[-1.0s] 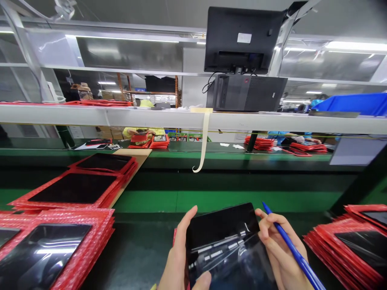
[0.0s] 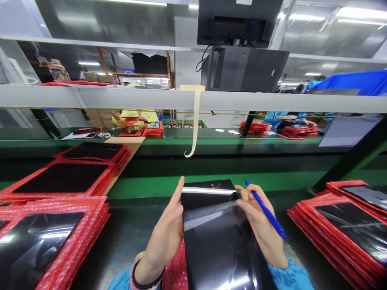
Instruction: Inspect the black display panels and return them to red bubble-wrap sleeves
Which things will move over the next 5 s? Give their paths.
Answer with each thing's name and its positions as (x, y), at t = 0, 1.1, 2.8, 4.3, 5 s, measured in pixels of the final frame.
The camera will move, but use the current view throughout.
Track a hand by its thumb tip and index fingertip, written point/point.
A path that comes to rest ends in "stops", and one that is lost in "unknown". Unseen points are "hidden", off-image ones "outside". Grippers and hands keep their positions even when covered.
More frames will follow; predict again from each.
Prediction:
black display panel: hidden (215, 262) (125, 257) (123, 271) (123, 271)
black display panel: hidden hidden (199, 267) (201, 267) (201, 244)
red bubble-wrap sleeve: (176, 268) (210, 251) (130, 252) (126, 258) (126, 258)
blue pen: (265, 209) (243, 220) outside (251, 289) (284, 269)
left hand: (181, 203)/(184, 179) (181, 231)/(169, 213) (115, 220)/(111, 215) (191, 263)/(181, 242) (181, 222)/(168, 199)
right hand: (237, 199)/(248, 192) (230, 208)/(230, 204) (224, 273)/(219, 272) (227, 270)/(222, 283) (242, 229)/(228, 225)

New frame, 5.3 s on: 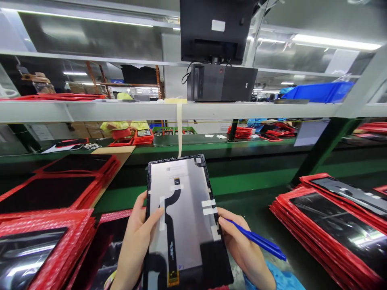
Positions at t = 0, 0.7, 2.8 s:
black display panel: (184, 224) (184, 221) (187, 212)
blue pen: (254, 238) (241, 246) (256, 245)
left hand: (164, 204)/(154, 191) (169, 205)/(156, 191) (132, 203)/(135, 201)
right hand: (221, 218)/(213, 211) (210, 219)/(206, 223) (228, 228)/(215, 204)

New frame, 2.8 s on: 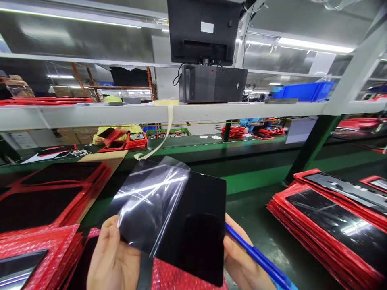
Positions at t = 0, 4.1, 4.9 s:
black display panel: (181, 224) (198, 247) (194, 249)
blue pen: (257, 257) (252, 231) (252, 215)
left hand: (119, 218)/(123, 215) (167, 262)/(164, 215) (151, 225)/(157, 197)
right hand: (226, 240)/(212, 212) (223, 211)/(230, 211) (232, 204)/(232, 196)

